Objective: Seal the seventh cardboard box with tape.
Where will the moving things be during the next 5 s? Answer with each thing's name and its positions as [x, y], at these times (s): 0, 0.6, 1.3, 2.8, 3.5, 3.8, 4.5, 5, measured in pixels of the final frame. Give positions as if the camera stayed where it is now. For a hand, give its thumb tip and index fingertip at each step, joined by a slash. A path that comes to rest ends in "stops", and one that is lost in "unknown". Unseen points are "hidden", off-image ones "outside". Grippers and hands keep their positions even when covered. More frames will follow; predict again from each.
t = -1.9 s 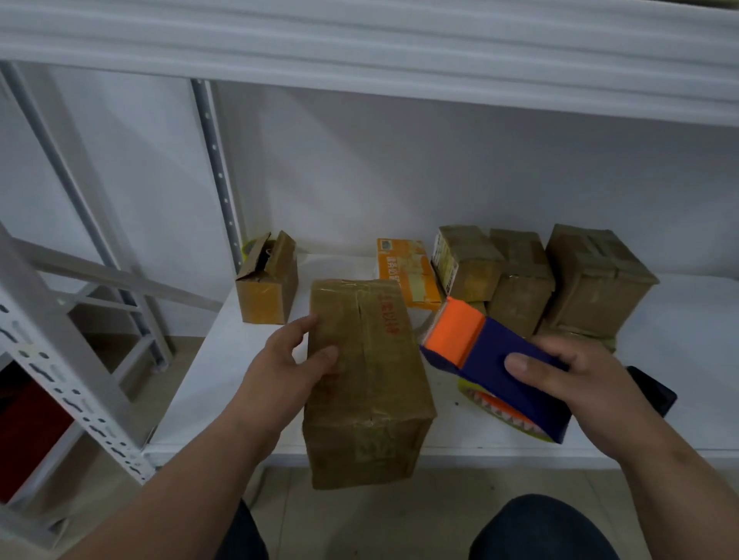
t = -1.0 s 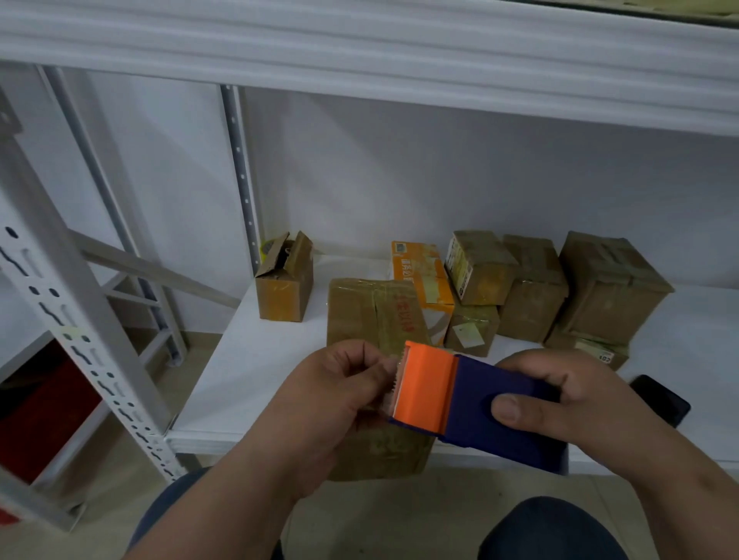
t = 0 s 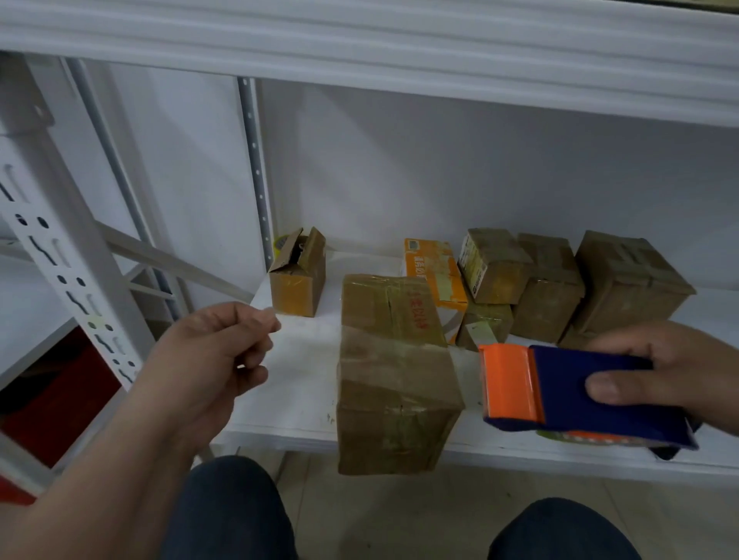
blue and orange tape dispenser: [581, 393] [584, 369] [548, 384] [529, 386] [526, 424] [529, 430] [537, 372] [528, 359]
large cardboard box with red print: [395, 372] [395, 372] [395, 372] [401, 360] [400, 362] [400, 364] [364, 366] [372, 384]
left hand: [265, 317]/[275, 330] [330, 362]/[331, 375] [335, 369]/[340, 384] [440, 417]/[422, 338] [436, 415]/[422, 342] [436, 415]/[421, 339] [377, 397]/[377, 335] [357, 425]/[375, 348]
right hand: [568, 377]/[574, 392] [555, 333]/[568, 361] [513, 353]/[539, 372] [492, 359]/[523, 377] [496, 389]/[498, 411] [491, 394]/[503, 412] [529, 338]/[526, 359] [531, 326]/[524, 351]

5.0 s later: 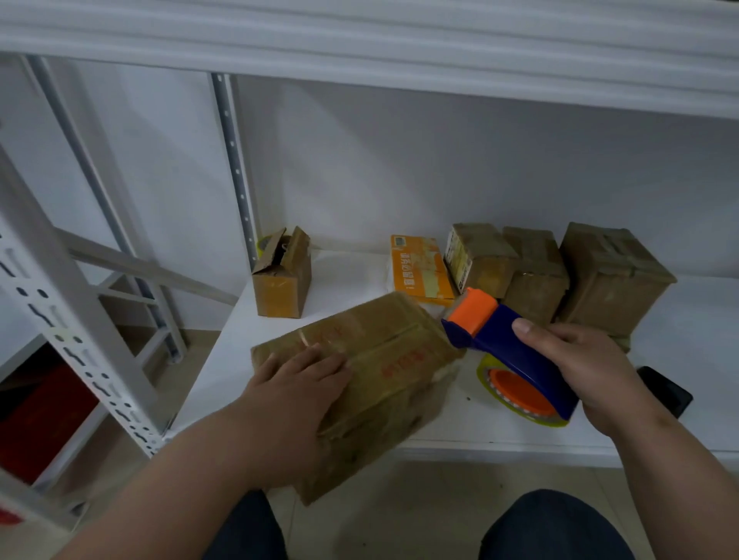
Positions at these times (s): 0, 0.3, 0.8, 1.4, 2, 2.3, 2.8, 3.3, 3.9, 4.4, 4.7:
blue and orange tape dispenser: [514, 356] [510, 347] [488, 362] [437, 381] [470, 354] [525, 318] [515, 307] [509, 311] [511, 314] stops
large cardboard box with red print: [358, 387] [375, 373] stops
left hand: [343, 430]/[360, 350] [326, 402]/[359, 332] [394, 313]/[411, 328] [352, 331]/[365, 347] [242, 294]/[249, 302] [218, 287]/[222, 294] [267, 317]/[272, 324] [274, 333]/[277, 341] [274, 353]/[269, 351] [369, 348]/[339, 294] [375, 358]/[342, 302]
right hand: [516, 322]/[510, 347] [517, 313]/[515, 343] [509, 343]/[501, 352] [452, 374]/[454, 376] [491, 354]/[473, 346] [541, 305]/[522, 316] [512, 280]/[512, 311] [474, 288]/[495, 308] [479, 298]/[495, 308] [478, 300]/[502, 308] [483, 299]/[506, 308]

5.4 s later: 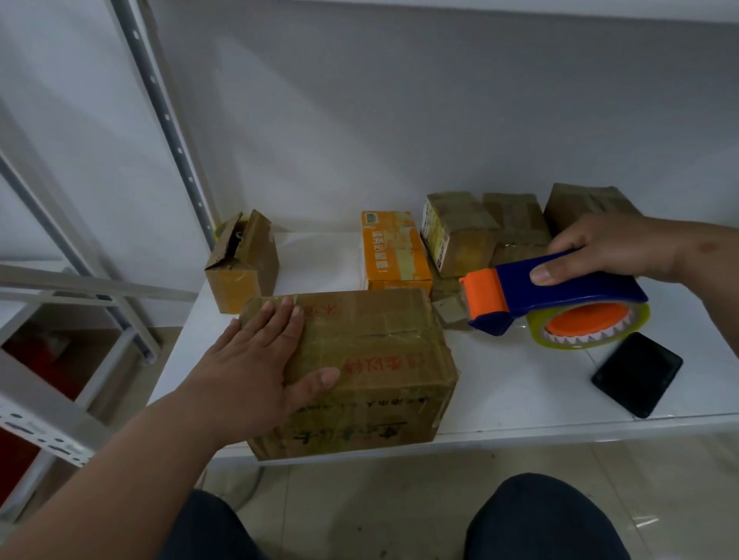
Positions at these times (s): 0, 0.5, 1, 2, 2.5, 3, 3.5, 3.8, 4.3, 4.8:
blue and orange tape dispenser: [554, 300] [557, 305] [520, 323] [511, 381] [521, 369] [522, 344] [512, 345] [507, 327] [469, 313] [455, 305]
large cardboard box with red print: [346, 372] [346, 372] [337, 366] [336, 365] [334, 368] [339, 372] [345, 375] [353, 377] [348, 349] [353, 314]
left hand: [335, 371]/[304, 297] [333, 373]/[322, 304] [430, 403]/[401, 310] [420, 397]/[416, 319] [462, 385]/[444, 311] [407, 388]/[394, 311] [315, 398]/[300, 316] [289, 387]/[303, 325] [347, 356]/[318, 309] [349, 350]/[339, 282]
right hand: [555, 279]/[547, 291] [527, 291]/[550, 299] [486, 303]/[506, 313] [491, 360]/[484, 376] [499, 340]/[514, 363] [516, 313]/[515, 330] [511, 315]/[509, 332] [508, 295]/[508, 314] [469, 288]/[475, 309] [458, 282]/[462, 309]

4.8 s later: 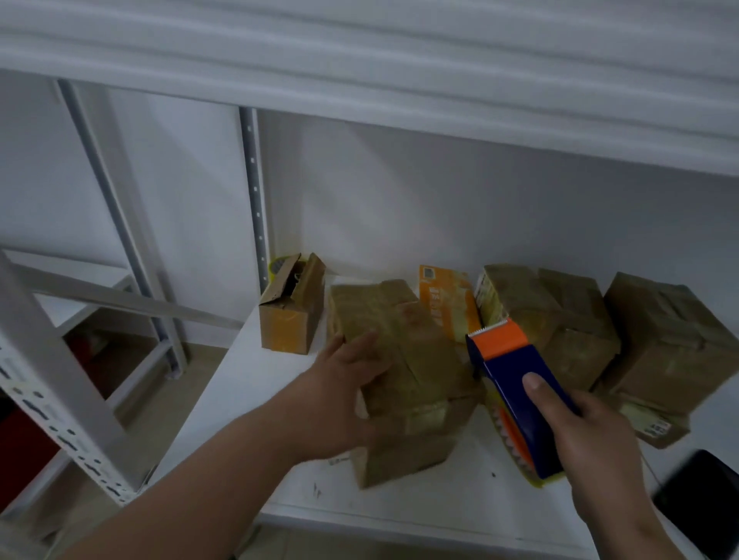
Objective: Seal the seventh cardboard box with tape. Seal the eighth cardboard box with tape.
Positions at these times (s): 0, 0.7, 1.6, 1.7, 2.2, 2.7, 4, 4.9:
blue and orange tape dispenser: [520, 395] [448, 294] [426, 295] [429, 301] [459, 389] [486, 454] outside [424, 512]
large cardboard box with red print: [402, 379] [384, 302] [374, 301] stops
small cardboard box with yellow tape: [292, 305] [292, 305] [290, 312] [286, 317] [302, 425] [373, 467] [358, 477] [358, 477]
left hand: [401, 423]/[396, 346] [358, 294]/[362, 278] [311, 320]/[294, 302] [304, 324]/[285, 307] [322, 468]/[291, 394] [346, 512]/[372, 414] [382, 476]/[391, 501] [273, 426]/[282, 430]
right hand: [526, 371]/[526, 400] [445, 304]/[472, 319] [421, 304]/[451, 314] [425, 308]/[452, 322] [461, 401]/[472, 403] [493, 458]/[503, 460] outside/[475, 532] [439, 544]/[436, 494]

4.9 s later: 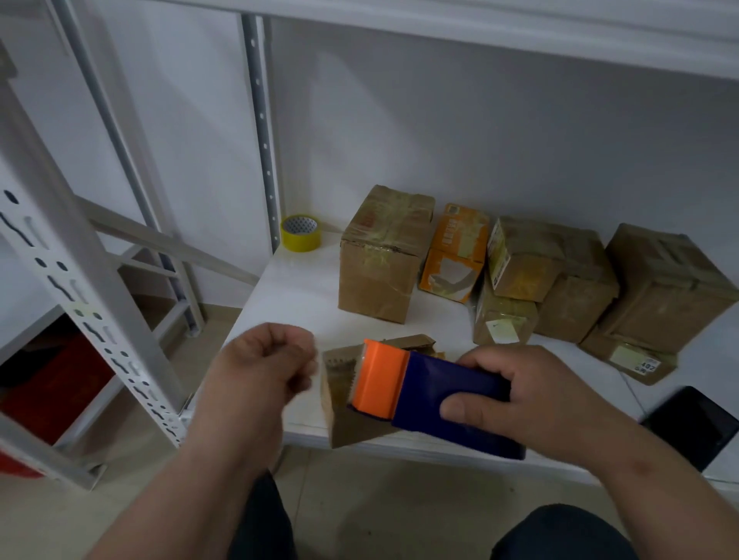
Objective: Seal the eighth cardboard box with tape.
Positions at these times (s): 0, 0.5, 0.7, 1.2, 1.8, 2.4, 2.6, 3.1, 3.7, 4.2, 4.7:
blue and orange tape dispenser: [436, 398] [477, 324] [469, 315] [450, 334] [444, 337] [439, 336] [441, 337] [452, 342] [531, 333] [513, 360] [506, 361]
small cardboard box with yellow tape: [375, 390] [375, 390] [375, 390] [375, 390] [375, 390] [375, 390] [375, 390] [384, 390] [387, 384] stops
left hand: [302, 344]/[311, 346] [286, 351]/[289, 349] [285, 354]/[287, 351] [283, 360]/[287, 357] [293, 394]/[292, 391] [325, 410]/[291, 393] [330, 364]/[302, 332] [393, 409]/[366, 329] [379, 408]/[369, 326] [379, 409]/[377, 330] [435, 416]/[433, 341]
right hand: [450, 412]/[445, 391] [448, 305]/[464, 314] [445, 296]/[459, 304] [423, 328]/[457, 326] [407, 334]/[441, 328] [403, 334]/[435, 326] [405, 335]/[440, 326] [419, 335]/[447, 330] [510, 317]/[523, 328] [485, 347]/[502, 352] [478, 347]/[499, 350]

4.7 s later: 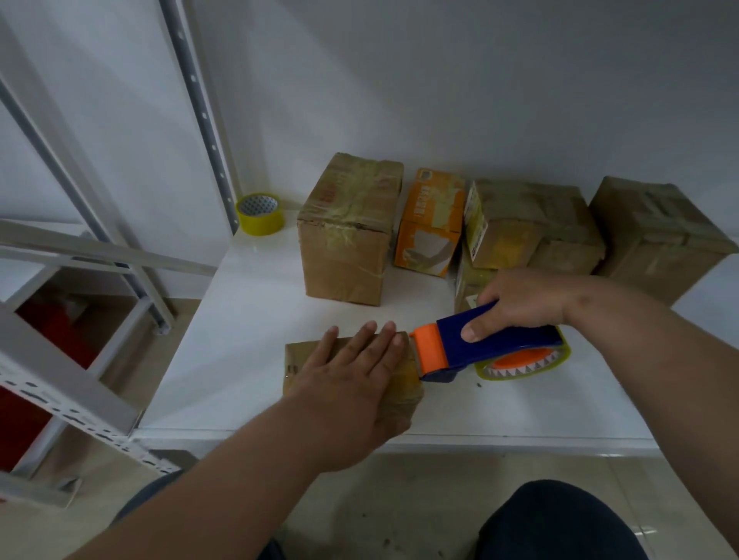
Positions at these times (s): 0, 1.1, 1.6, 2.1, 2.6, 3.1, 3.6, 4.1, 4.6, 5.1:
blue and orange tape dispenser: [487, 344] [465, 372] [467, 390] [464, 399] [466, 420] [469, 410] [469, 387] [490, 384] [496, 378] [484, 401]
small cardboard box with yellow tape: [352, 383] [316, 387] [316, 389] [317, 390] [316, 393] [315, 392] [315, 391] [315, 388] [350, 354] [340, 349]
left hand: [412, 413]/[405, 329] [393, 416]/[384, 326] [393, 412]/[384, 330] [396, 422]/[384, 329] [397, 411]/[382, 327] [395, 409]/[386, 327] [396, 412]/[386, 328] [392, 411]/[393, 335] [350, 419]/[379, 375] [391, 373]/[400, 379]
right hand: [456, 331]/[480, 332] [437, 359]/[461, 362] [439, 360]/[459, 375] [443, 366]/[456, 388] [448, 379]/[454, 404] [451, 381]/[454, 396] [436, 352]/[449, 366] [456, 362]/[472, 371] [503, 374]/[482, 365] [499, 404]/[477, 394]

